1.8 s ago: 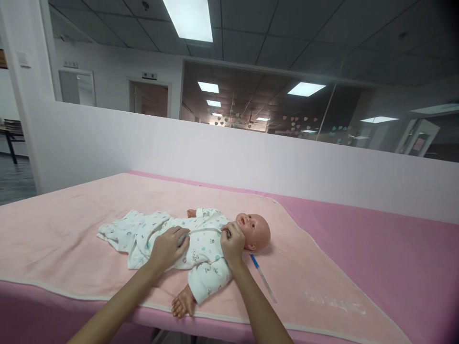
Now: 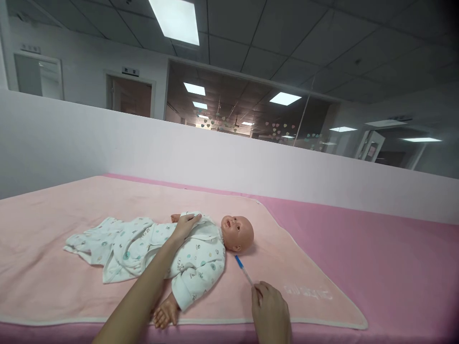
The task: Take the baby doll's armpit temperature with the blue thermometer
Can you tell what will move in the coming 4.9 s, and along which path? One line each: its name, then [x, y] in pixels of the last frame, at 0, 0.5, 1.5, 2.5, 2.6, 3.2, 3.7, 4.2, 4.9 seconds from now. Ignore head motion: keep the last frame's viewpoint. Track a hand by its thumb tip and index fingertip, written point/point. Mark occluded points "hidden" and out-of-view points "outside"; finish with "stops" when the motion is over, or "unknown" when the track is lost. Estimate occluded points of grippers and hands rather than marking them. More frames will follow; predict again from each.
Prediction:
thermometer with blue end: [247, 274] [209, 226] hidden hidden hidden hidden hidden hidden hidden
left hand: [203, 214]/[200, 224] [201, 213]/[200, 221] [191, 219]/[194, 217] [201, 228]/[194, 215] [200, 227]/[194, 215] stops
right hand: [258, 290]/[255, 290] [215, 224]/[208, 230] [209, 228]/[205, 228] [245, 217]/[245, 223] [244, 219]/[244, 220] [244, 220]/[239, 218] [245, 219]/[240, 220] [246, 219]/[241, 214] [246, 219]/[243, 212]

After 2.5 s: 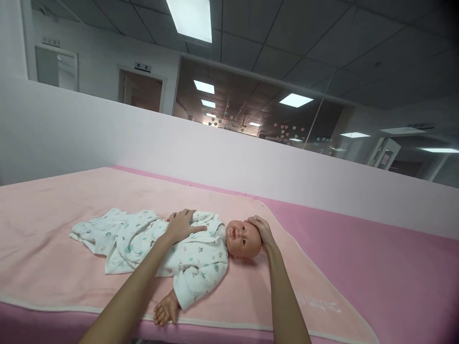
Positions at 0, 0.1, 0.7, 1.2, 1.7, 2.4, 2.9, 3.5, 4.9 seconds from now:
left hand: [205, 227]/[198, 212] [204, 226]/[198, 212] [203, 227]/[197, 213] [202, 226]/[197, 213] [202, 226]/[197, 213] [200, 225]/[197, 213] [200, 225]/[197, 213] [200, 224]/[197, 213] [197, 217]/[192, 210]
right hand: [250, 219]/[251, 225] [250, 221]/[249, 222] [250, 222]/[245, 220] [251, 221]/[245, 221] [251, 221]/[247, 216] [252, 221]/[248, 214] [251, 221]/[249, 213] [251, 221]/[249, 216] [261, 220]/[257, 220]

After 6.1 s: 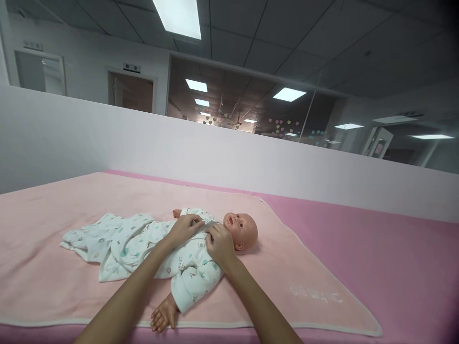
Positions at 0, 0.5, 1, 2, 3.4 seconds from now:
thermometer with blue end: hidden hidden [222, 212] [202, 211] [201, 211]
left hand: [205, 220]/[204, 227] [202, 216]/[202, 223] [204, 228]/[207, 229] [182, 205]/[186, 208] [185, 209]/[184, 204]
right hand: [211, 234]/[204, 235] [209, 222]/[206, 227] [243, 205]/[237, 203] [223, 212]/[218, 212] [223, 218]/[216, 214]

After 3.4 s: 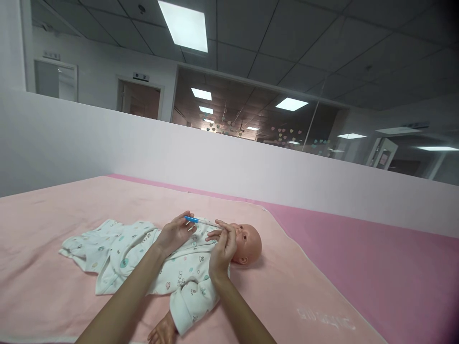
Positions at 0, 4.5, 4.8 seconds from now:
thermometer with blue end: [204, 222] hidden [268, 300]
left hand: [187, 219]/[187, 213] [223, 248]/[223, 234] [216, 232]/[217, 225]

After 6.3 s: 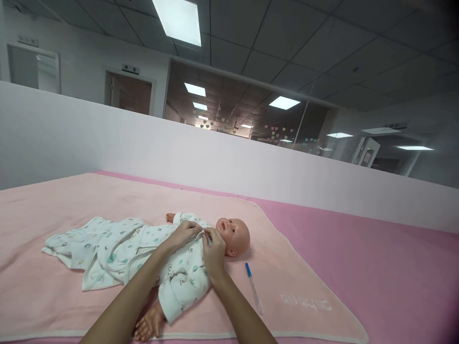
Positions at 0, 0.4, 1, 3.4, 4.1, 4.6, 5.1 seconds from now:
white patterned baby onesie: [147, 253] [147, 254] [147, 254] [161, 253] [150, 253] stops
left hand: [204, 228]/[201, 237] [204, 234]/[207, 237] [201, 234]/[205, 233] [142, 208]/[143, 179] [182, 241]/[191, 232] [181, 241]/[191, 229] [185, 238]/[191, 232]
right hand: [207, 234]/[202, 232] [208, 234]/[204, 228] [210, 235]/[203, 236] [192, 238]/[188, 235] stops

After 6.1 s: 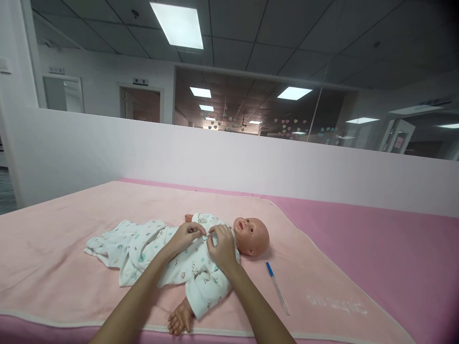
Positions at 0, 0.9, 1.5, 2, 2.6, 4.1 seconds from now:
left hand: [202, 233]/[207, 236] [187, 249]/[187, 244] [184, 244]/[187, 243] [185, 242]/[188, 235] [184, 244]/[188, 238] [184, 240]/[186, 242]
right hand: [213, 237]/[209, 236] [193, 243]/[195, 244] [189, 242]/[189, 243] [191, 239]/[189, 240] stops

